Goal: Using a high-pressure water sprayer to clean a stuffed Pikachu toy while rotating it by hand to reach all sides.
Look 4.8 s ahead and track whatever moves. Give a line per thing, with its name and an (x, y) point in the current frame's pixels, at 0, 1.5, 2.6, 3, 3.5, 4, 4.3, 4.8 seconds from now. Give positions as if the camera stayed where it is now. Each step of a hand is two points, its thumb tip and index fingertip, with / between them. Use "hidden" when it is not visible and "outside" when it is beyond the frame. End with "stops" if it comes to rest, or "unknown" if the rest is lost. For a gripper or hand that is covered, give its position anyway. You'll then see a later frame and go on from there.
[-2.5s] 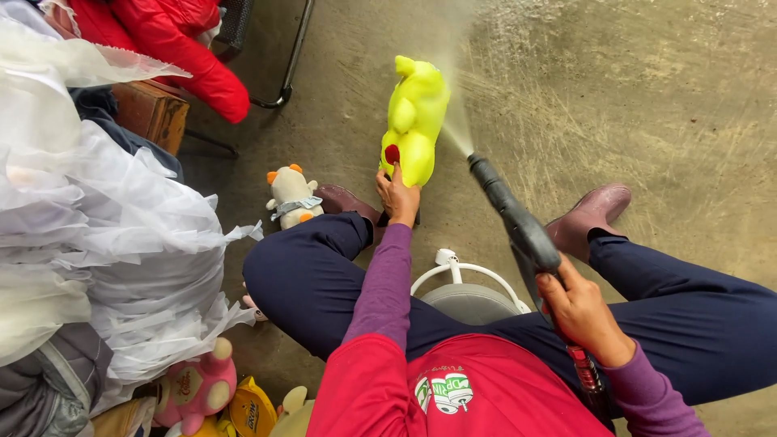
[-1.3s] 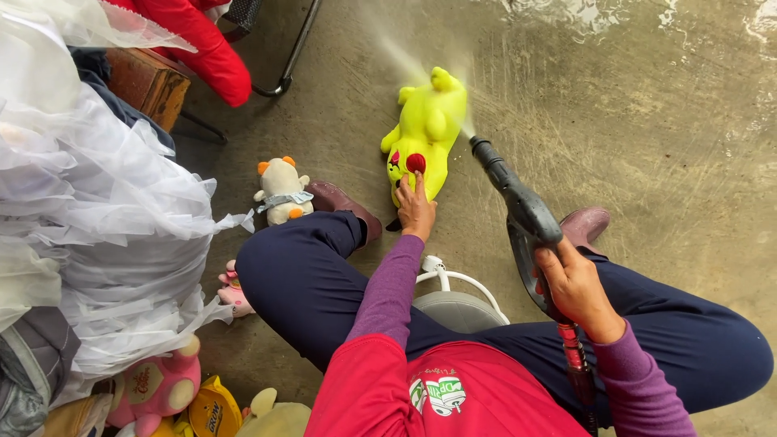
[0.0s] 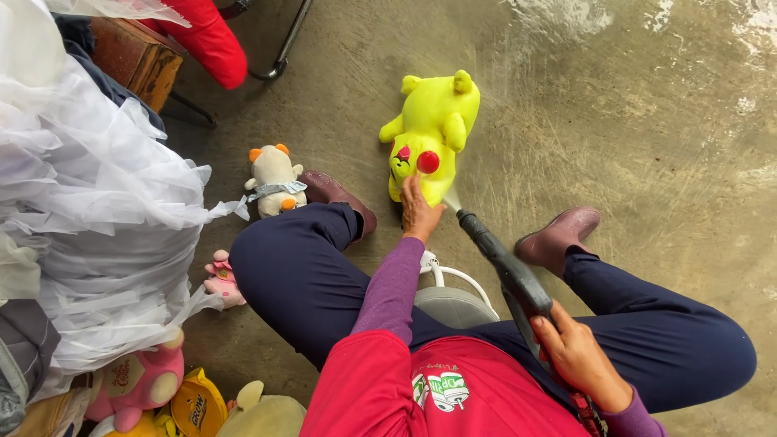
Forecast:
yellow Pikachu plush toy: (431, 134) (428, 131) (447, 134) (442, 162) (441, 169) (441, 171) stops
black pressure washer spray gun: (520, 289) (545, 269) (547, 225) (555, 230) (558, 245) (568, 257) (577, 258) (589, 257)
left hand: (444, 205)/(416, 174) (405, 200)/(407, 188) (460, 144)/(441, 106) (434, 177)/(437, 141) (435, 191)/(446, 159) (439, 193)/(448, 161) (458, 204)/(451, 160) (443, 186)/(446, 165)
right hand: (536, 318)/(534, 323) (555, 305)/(549, 311) (557, 253)/(552, 257) (562, 257)/(551, 271) (566, 270)/(560, 282) (580, 281)/(572, 297) (586, 281)/(578, 295) (598, 278)/(594, 291)

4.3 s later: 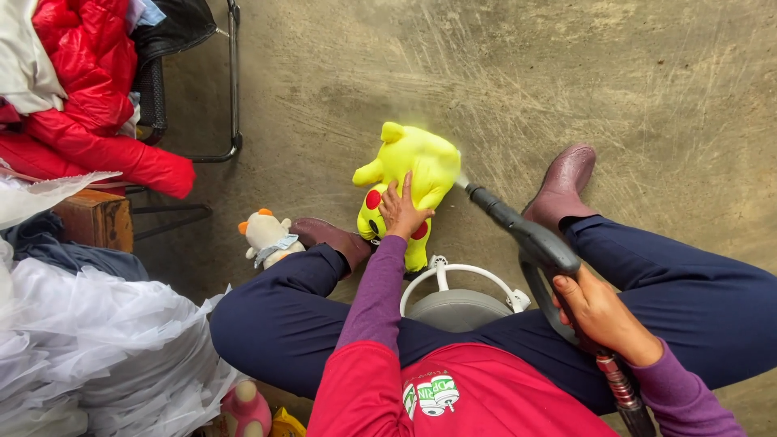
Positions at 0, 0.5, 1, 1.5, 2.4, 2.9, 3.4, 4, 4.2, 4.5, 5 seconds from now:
yellow Pikachu plush toy: (408, 185) (411, 184) (410, 184) (410, 183) (414, 182) (422, 186) (402, 155) (379, 166) (384, 169) (392, 173) (409, 177)
black pressure washer spray gun: (544, 249) (554, 246) (543, 239) (530, 237) (543, 246) (552, 255) (568, 252) (530, 251) (529, 253) (534, 260) (536, 265)
left hand: (432, 210)/(408, 170) (413, 196)/(409, 174) (410, 190)/(409, 173) (409, 190)/(408, 172) (420, 188)/(422, 174) (411, 180)/(391, 166) (400, 166)/(387, 143) (401, 175)/(376, 151) (408, 179)/(389, 153) (418, 184)/(401, 155) (435, 197)/(425, 165)
right hand: (556, 274)/(557, 289) (567, 269)/(569, 282) (554, 268)/(555, 290) (541, 263)/(540, 275) (556, 272)/(554, 295) (565, 282)/(561, 301) (577, 287)/(562, 314) (539, 283)/(534, 306) (540, 284)/(540, 301) (543, 291)/(544, 312) (547, 294)/(551, 312)

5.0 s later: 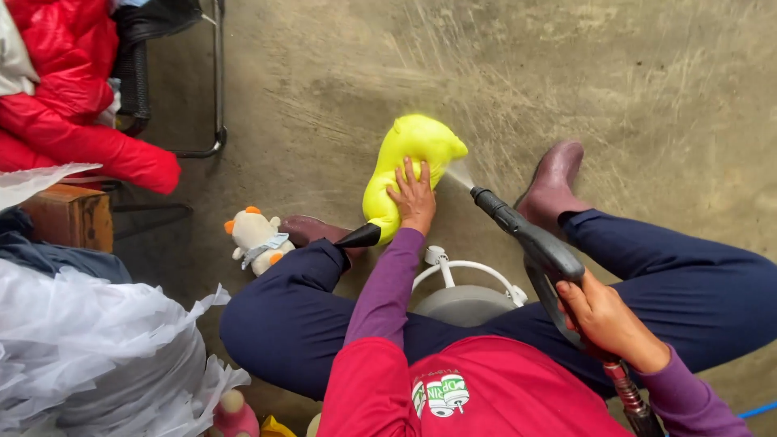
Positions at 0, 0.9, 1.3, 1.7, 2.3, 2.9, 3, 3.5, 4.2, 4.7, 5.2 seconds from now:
yellow Pikachu plush toy: (407, 172) (409, 194) (412, 193) (411, 192) (410, 202) stops
black pressure washer spray gun: (548, 255) (558, 251) (539, 249) (538, 250) (520, 264) (523, 286) (513, 301) (529, 271) (563, 279) (544, 255) (536, 252)
left hand: (432, 193)/(424, 160) (433, 223)/(448, 206) (441, 228)/(453, 210) (429, 235)/(427, 231) (375, 224)/(376, 183) stops
right hand: (561, 282)/(564, 300) (569, 277)/(573, 290) (547, 268)/(553, 283) (545, 271)/(552, 288) (536, 289)/(545, 305) (539, 315)/(548, 324) (530, 324)/(537, 329) (543, 304)/(550, 314) (583, 301)/(592, 324) (559, 277)/(570, 302) (550, 277)/(555, 276)

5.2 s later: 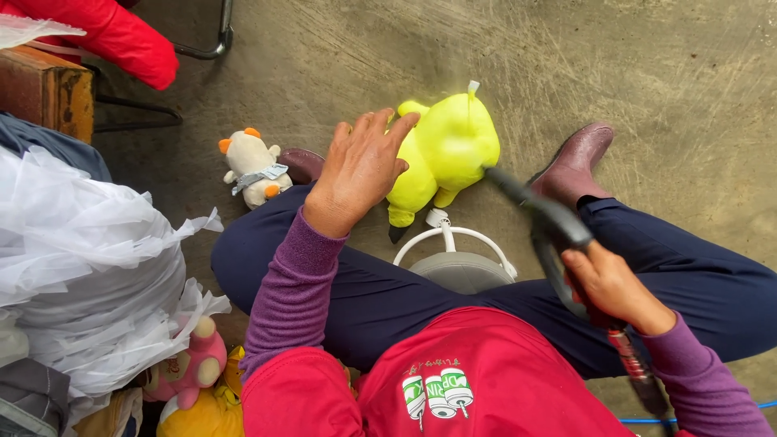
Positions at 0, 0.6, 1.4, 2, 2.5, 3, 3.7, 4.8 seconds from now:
yellow Pikachu plush toy: (435, 153) (435, 153) (435, 153) (435, 153) (436, 150) (475, 36) (449, 75) (456, 81)
black pressure washer spray gun: (559, 227) (526, 235) (552, 263) (600, 252) (626, 254) (673, 239) (603, 245) (606, 243)
left hand: (399, 164)/(412, 115) (404, 163)/(415, 116) (397, 164)/(410, 116) (417, 145)/(421, 107) (450, 136)/(430, 107) (455, 82)/(437, 54) (443, 123)/(434, 109) (445, 124)/(439, 120)
right hand: (569, 254)/(572, 254) (531, 262)/(536, 280) (565, 286)/(573, 304) (605, 284)/(604, 305) (631, 287)/(623, 313) (678, 283)/(642, 298) (608, 288)/(588, 310) (615, 280)/(597, 305)

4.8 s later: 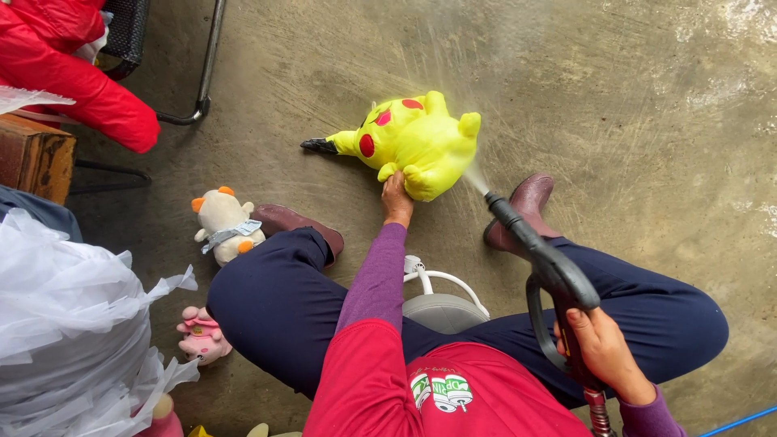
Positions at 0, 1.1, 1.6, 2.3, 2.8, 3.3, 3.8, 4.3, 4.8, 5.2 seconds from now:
yellow Pikachu plush toy: (415, 142) (414, 162) (408, 164) (414, 165) (416, 161) (411, 163) (418, 164) (416, 166) stops
black pressure washer spray gun: (560, 274) (530, 254) (495, 265) (501, 273) (470, 270) (480, 259) (529, 296) (528, 319) (563, 294) (589, 292)
left hand: (409, 179)/(403, 175) (387, 188)/(387, 200) (343, 205)/(358, 201) (405, 221)/(403, 210) (431, 230)/(418, 216) (414, 196)/(373, 201) (393, 194)/(399, 209) (409, 194)/(402, 206) (405, 220)/(399, 211) (463, 206)/(465, 183)
right hand: (572, 307)/(561, 333) (539, 282)/(539, 301) (507, 291)/(511, 306) (515, 301)/(524, 312) (486, 294)/(490, 276) (495, 288)/(498, 267) (540, 325)/(546, 335) (540, 344)/(543, 347) (574, 320)/(577, 348) (598, 323)/(587, 350)

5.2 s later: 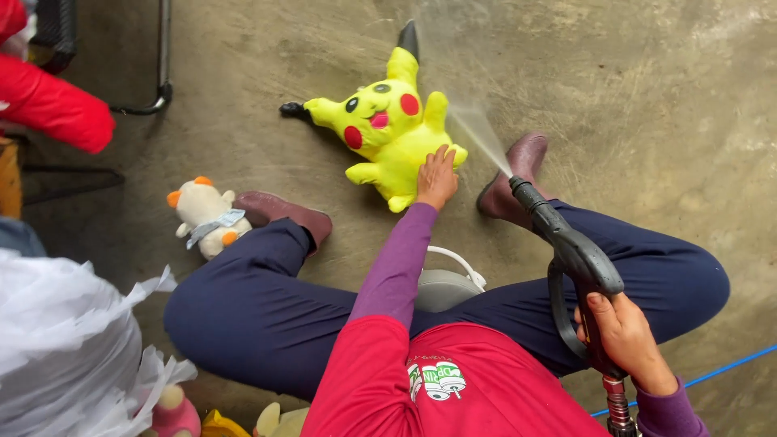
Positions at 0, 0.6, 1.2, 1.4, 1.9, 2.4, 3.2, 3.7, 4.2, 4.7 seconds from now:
yellow Pikachu plush toy: (393, 138) (391, 142) (393, 141) (391, 141) (391, 143) (388, 146) (392, 141) (397, 94) (383, 83) (398, 111)
black pressure washer spray gun: (583, 261) (558, 259) (552, 232) (568, 219) (573, 231) (545, 236) (545, 225) (598, 216) (536, 255) (554, 246)
left hand: (452, 176)/(452, 152) (434, 198)/(451, 180) (437, 199)/(451, 179) (448, 173)/(451, 158) (425, 169)/(436, 163) (418, 188)/(433, 169) (349, 122)/(330, 139) (384, 115)/(369, 96) (383, 140)/(374, 130) (408, 162)/(399, 139)
right hand: (593, 292)/(582, 320) (570, 286)/(573, 309) (563, 258)/(563, 278) (579, 250)/(571, 271) (584, 264)/(577, 286) (555, 266)/(554, 285) (555, 255)/(551, 278) (602, 253)/(580, 275) (551, 293)/(545, 312) (566, 287)/(559, 309)

